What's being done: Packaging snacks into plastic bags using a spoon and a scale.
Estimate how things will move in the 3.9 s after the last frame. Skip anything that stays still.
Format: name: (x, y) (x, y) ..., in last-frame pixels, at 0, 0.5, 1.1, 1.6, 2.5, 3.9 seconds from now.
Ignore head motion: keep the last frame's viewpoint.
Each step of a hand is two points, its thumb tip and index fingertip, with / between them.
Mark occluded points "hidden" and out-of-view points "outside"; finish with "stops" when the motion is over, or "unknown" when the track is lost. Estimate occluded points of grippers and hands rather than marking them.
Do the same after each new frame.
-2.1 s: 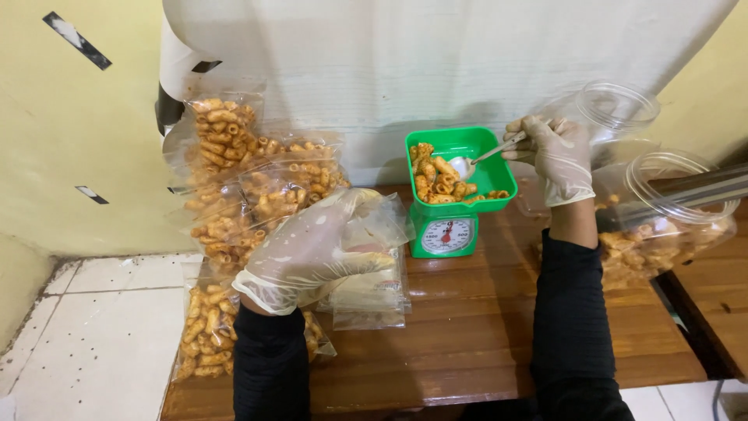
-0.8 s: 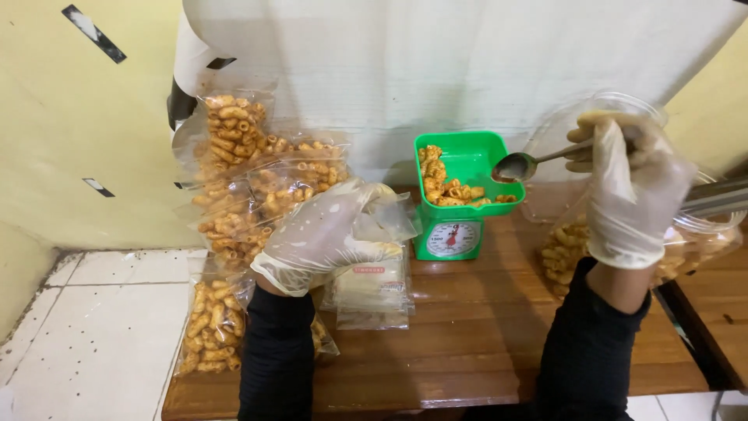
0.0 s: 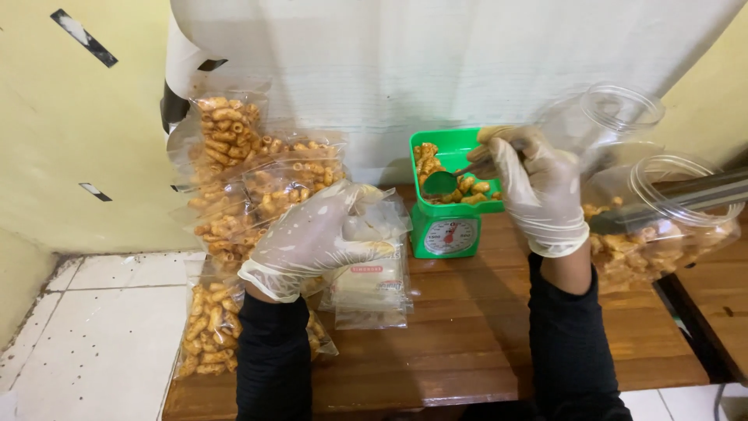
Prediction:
metal spoon: (470, 168) (523, 153) (477, 166) (482, 159) (478, 168) (498, 152)
left hand: (391, 254)/(379, 200) (387, 257)/(380, 199) (391, 264)/(385, 209) (393, 262)/(379, 215) (400, 262)/(390, 210) (388, 250)/(382, 202)
right hand: (487, 138)/(480, 145) (557, 117)/(550, 124) (499, 125)/(491, 135) (515, 118)/(507, 128) (512, 133)/(503, 140) (535, 119)/(535, 127)

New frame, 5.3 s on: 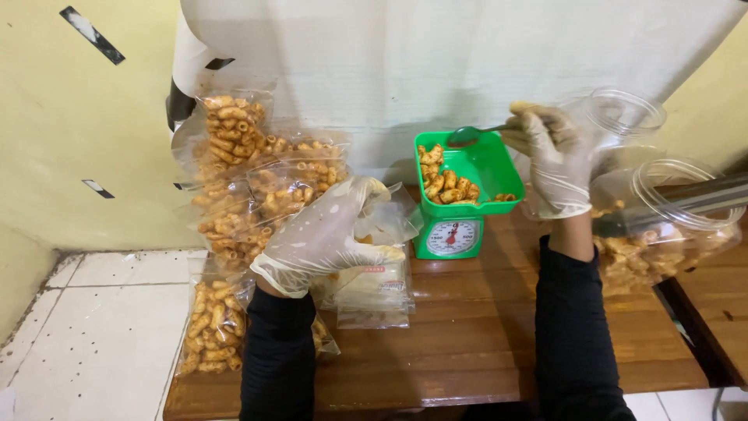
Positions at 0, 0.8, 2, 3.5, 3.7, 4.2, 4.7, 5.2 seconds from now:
metal spoon: (491, 129) (469, 138) (489, 153) (468, 173) (484, 187) (521, 156) (504, 149) (477, 158)
clear plastic zip bag: (374, 232) (372, 239) (377, 239) (399, 222) (389, 223) (370, 218) (369, 231) (369, 231)
left hand: (399, 259)/(389, 201) (390, 266)/(383, 210) (397, 263)/(398, 204) (445, 250)/(411, 127) (427, 238)/(425, 158) (393, 231)/(383, 187) (381, 258)/(389, 197) (386, 255)/(383, 201)
right hand: (527, 112)/(522, 108) (514, 119)/(507, 122) (528, 125)/(525, 131) (521, 162)/(504, 160) (538, 168)/(518, 172) (605, 134)/(578, 131) (537, 117)/(527, 128) (509, 128)/(501, 136)

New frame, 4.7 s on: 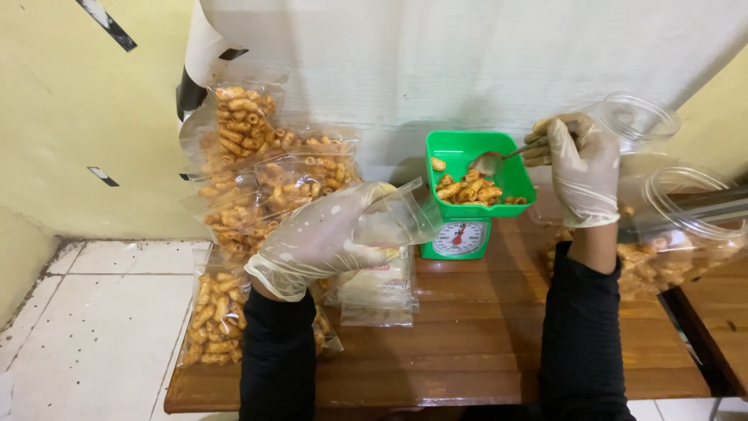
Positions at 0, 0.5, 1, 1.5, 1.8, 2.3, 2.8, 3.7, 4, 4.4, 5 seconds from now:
metal spoon: (517, 152) (488, 160) (516, 154) (458, 197) (517, 143) (479, 156) (502, 148) (475, 200) (443, 220) (565, 163) (532, 145)
clear plastic zip bag: (381, 229) (380, 229) (382, 229) (393, 235) (375, 223) (375, 225) (380, 229) (377, 228) (393, 238) (378, 236) (377, 230)
left hand: (393, 257)/(402, 196) (398, 254)/(395, 199) (396, 253)/(397, 197) (422, 257)/(422, 188) (383, 249)/(399, 189) (396, 248)/(379, 213) (412, 248)/(393, 211) (399, 257)/(410, 179) (412, 264)/(433, 195) (398, 262)/(398, 212) (395, 261)/(391, 210)
right hand: (552, 121)/(541, 132) (522, 131)/(513, 139) (566, 128)/(549, 132) (503, 192)/(490, 184) (579, 126)/(564, 133) (516, 126)/(504, 135) (544, 123)/(530, 129) (529, 193)/(513, 190) (490, 216)/(467, 211) (629, 125)/(608, 141) (575, 127)/(565, 134)

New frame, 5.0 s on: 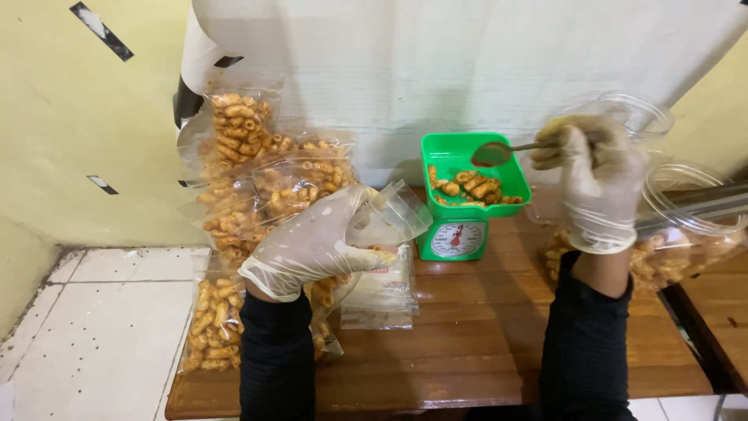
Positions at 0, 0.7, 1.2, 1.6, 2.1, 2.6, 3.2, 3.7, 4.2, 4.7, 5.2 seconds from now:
metal spoon: (524, 146) (518, 143) (495, 163) (489, 163) (504, 156) (497, 162) (471, 205) (483, 205) (518, 157) (495, 160) (500, 155)
left hand: (390, 264)/(385, 214) (388, 268)/(377, 219) (389, 262)/(374, 226) (387, 258)/(375, 223) (392, 262)/(373, 231) (398, 265)/(380, 232) (398, 270)/(403, 195) (400, 279)/(422, 198) (389, 259)/(391, 187) (389, 255)/(383, 192) (392, 252)/(379, 209)
right hand: (566, 128)/(556, 135) (554, 125)/(546, 129) (532, 124)/(519, 139) (517, 132)/(508, 141) (544, 127)/(533, 133) (540, 127)/(523, 135) (530, 202)/(518, 202) (537, 197)/(525, 198) (588, 138)/(558, 144) (532, 122)/(518, 134) (542, 118)/(529, 127)

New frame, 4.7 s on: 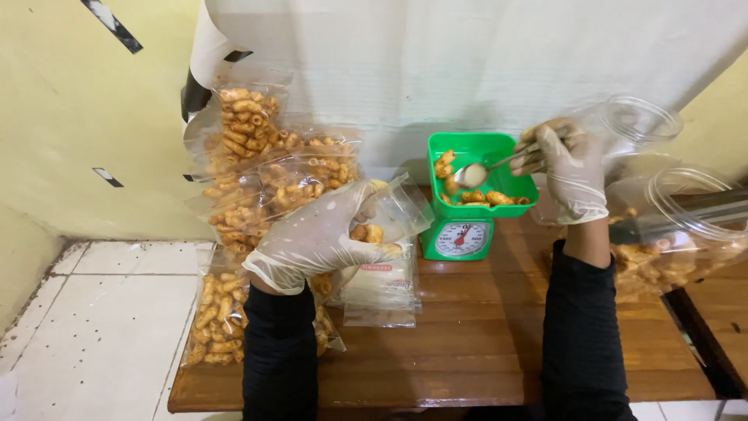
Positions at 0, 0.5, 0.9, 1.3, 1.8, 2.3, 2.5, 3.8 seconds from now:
metal spoon: (503, 161) (507, 156) (485, 171) (490, 167) (517, 159) (437, 200) (444, 201) (525, 165)
left hand: (396, 255)/(391, 191) (399, 252)/(386, 208) (402, 253)/(386, 215) (398, 255)/(380, 218) (388, 262)/(394, 199) (405, 267)/(418, 204) (397, 269)/(407, 198) (393, 265)/(398, 185)
right hand: (541, 124)/(527, 136) (552, 121)/(538, 129) (521, 129)/(509, 141) (523, 131)/(511, 141) (562, 126)/(546, 134) (480, 174)/(461, 180) (500, 231)/(481, 214) (595, 141)/(566, 156)

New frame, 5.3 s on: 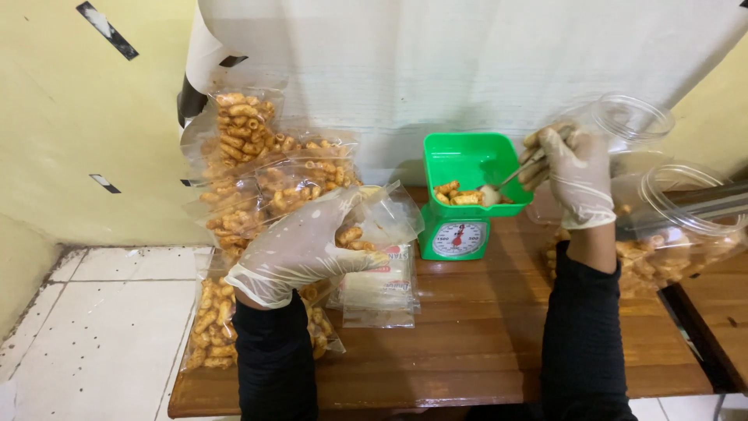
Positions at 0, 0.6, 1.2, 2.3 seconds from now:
metal spoon: (512, 175) (509, 167) (474, 189) (443, 244)
clear plastic zip bag: (358, 239) (361, 240) (373, 244) (383, 260)
left hand: (387, 265)/(385, 195) (397, 261)/(388, 206) (403, 265)/(410, 200) (411, 306)/(431, 224)
right hand: (543, 126)/(528, 146) (543, 130)/(528, 140) (522, 144)/(502, 157) (508, 244)/(494, 242)

